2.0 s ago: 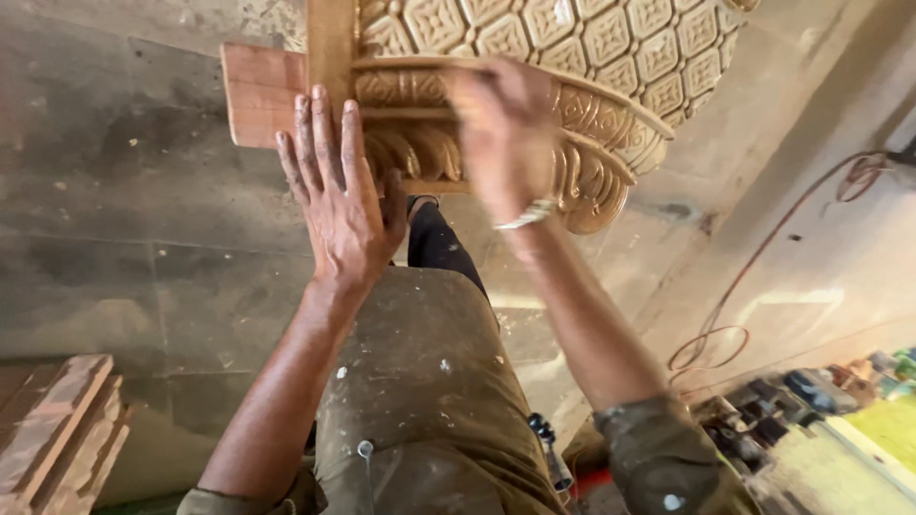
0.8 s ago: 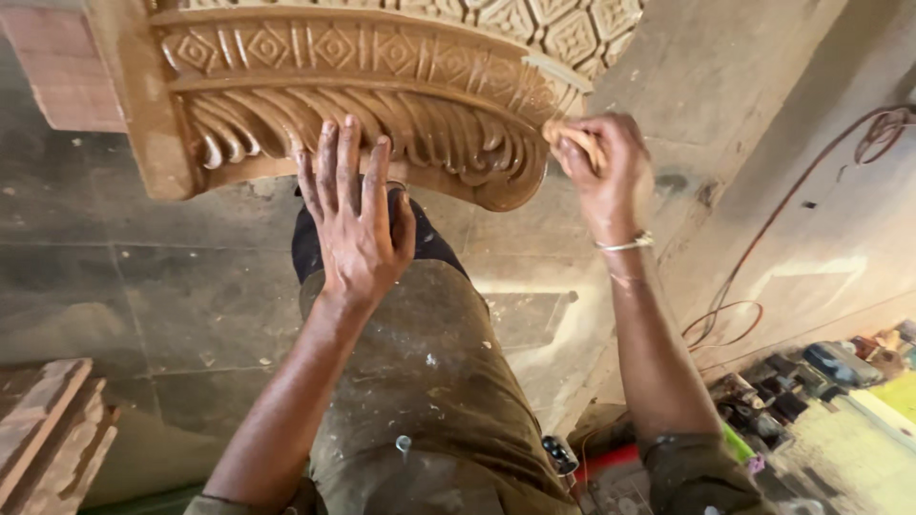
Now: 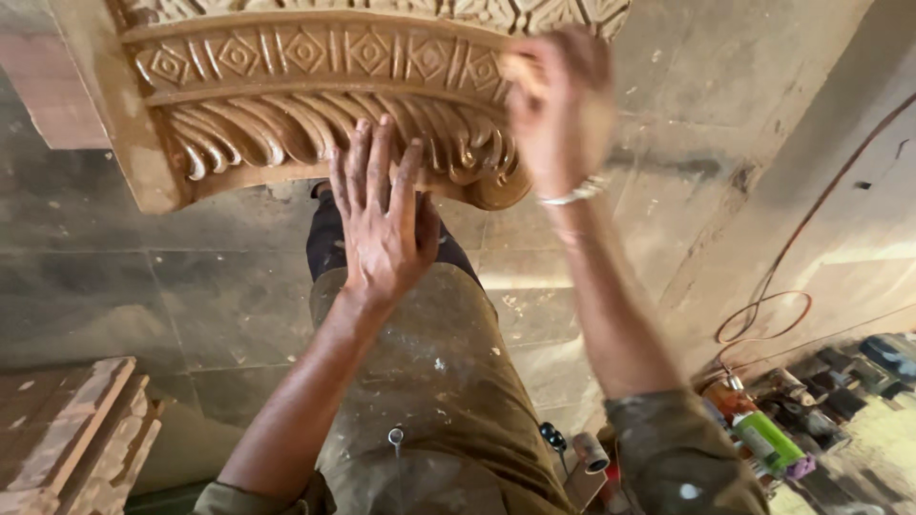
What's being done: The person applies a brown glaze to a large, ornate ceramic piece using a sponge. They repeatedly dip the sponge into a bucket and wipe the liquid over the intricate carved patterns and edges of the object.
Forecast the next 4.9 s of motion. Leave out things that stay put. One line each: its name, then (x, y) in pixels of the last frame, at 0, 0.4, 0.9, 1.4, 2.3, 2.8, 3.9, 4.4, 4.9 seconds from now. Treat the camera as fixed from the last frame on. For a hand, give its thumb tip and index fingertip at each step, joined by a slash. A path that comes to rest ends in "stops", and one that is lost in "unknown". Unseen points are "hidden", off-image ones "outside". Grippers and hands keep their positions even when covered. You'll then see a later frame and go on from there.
small orange sponge: (521, 72) (585, 102) (586, 122) (539, 70) (164, 28) (163, 79) outside (475, 155) (462, 121)
left hand: (424, 201)/(411, 139) (419, 198)/(415, 144) (407, 203)/(408, 148) (363, 201)/(360, 153) (207, 213)/(194, 173) (161, 225)/(97, 176) (30, 207)/outside (87, 193)/(51, 134) (131, 185)/(98, 125)
right hand: (512, 60)/(517, 46) (570, 85)/(580, 68) (578, 148)/(565, 127) (517, 107)/(533, 51) (216, 92)/(159, 55) (220, 109)/(144, 88) (15, 27)/outside (490, 200)/(465, 147) (471, 152)/(441, 99)

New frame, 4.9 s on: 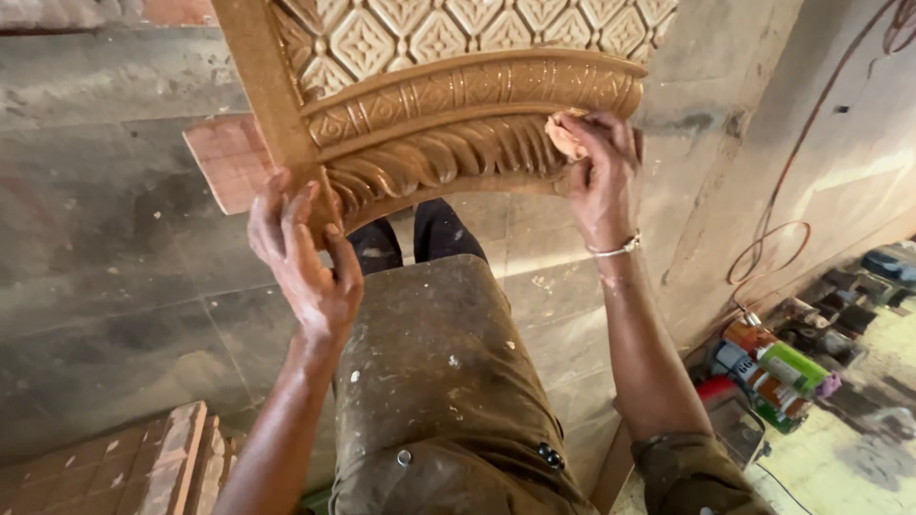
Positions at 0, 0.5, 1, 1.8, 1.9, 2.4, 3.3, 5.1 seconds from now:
small orange sponge: (567, 133) (609, 139) (532, 163) (543, 160) (587, 151) (579, 156) (585, 145) hidden
left hand: (329, 234)/(315, 191) (418, 223)/(424, 181) (433, 259)/(444, 228) (445, 257)/(456, 227) (447, 254)/(458, 222) (469, 246)/(480, 216) (472, 248)/(480, 222) (402, 87)/(382, 21)
right hand: (571, 156)/(553, 119) (606, 149)/(608, 120) (544, 166)/(541, 150) (547, 178)/(541, 152) (572, 176)/(571, 146) (587, 190)/(577, 160) (599, 154)/(594, 133) unknown

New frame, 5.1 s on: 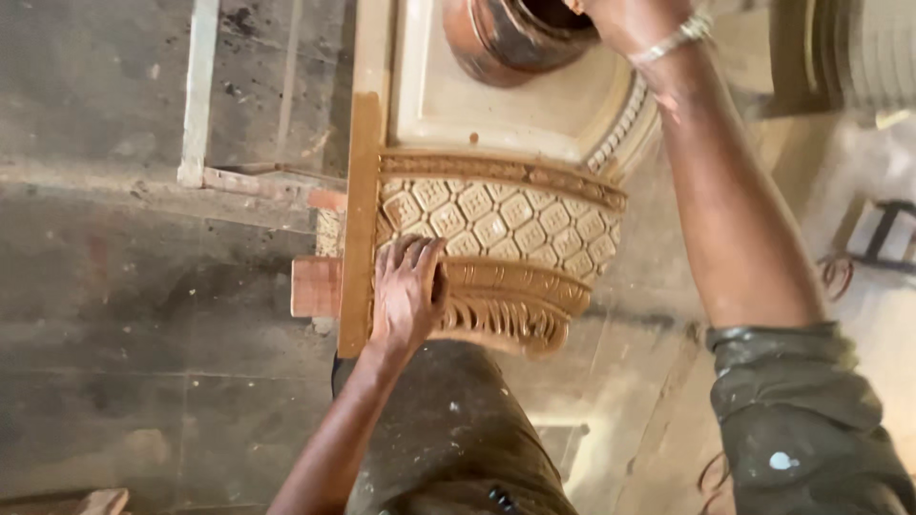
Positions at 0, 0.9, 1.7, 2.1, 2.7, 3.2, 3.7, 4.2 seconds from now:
small orange sponge: hidden (620, 36) (410, 197) (413, 192) (415, 182) (394, 193) (404, 244) (413, 225)
left hand: (440, 271)/(440, 239) (465, 257)/(460, 215) (414, 294)/(411, 255) (416, 299)/(410, 259) (404, 306)/(398, 266) (396, 304)/(394, 266) (388, 311)/(381, 277) (391, 319)/(382, 287)

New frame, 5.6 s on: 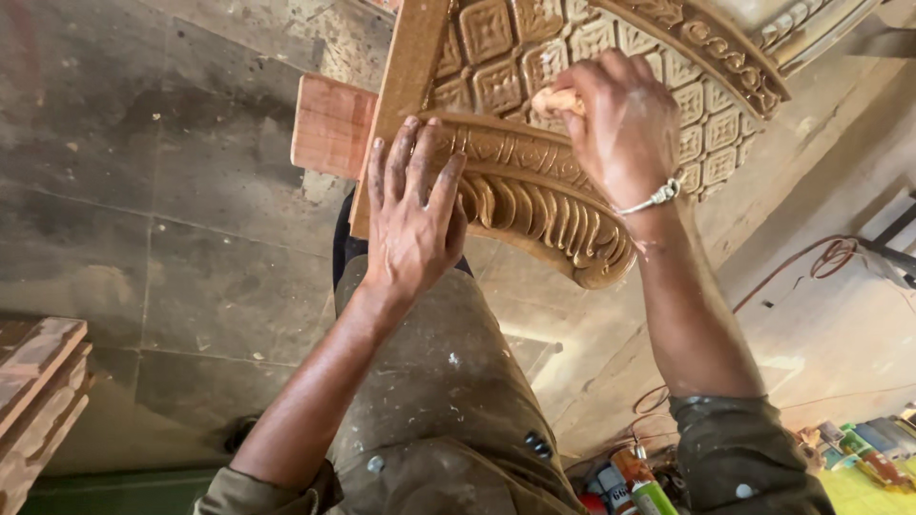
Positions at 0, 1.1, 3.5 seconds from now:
small orange sponge: (558, 103) (561, 34) outside
left hand: (456, 203)/(458, 150) (480, 197)/(482, 148) outside
right hand: (548, 91)/(552, 86) (547, 39)/(545, 20) outside

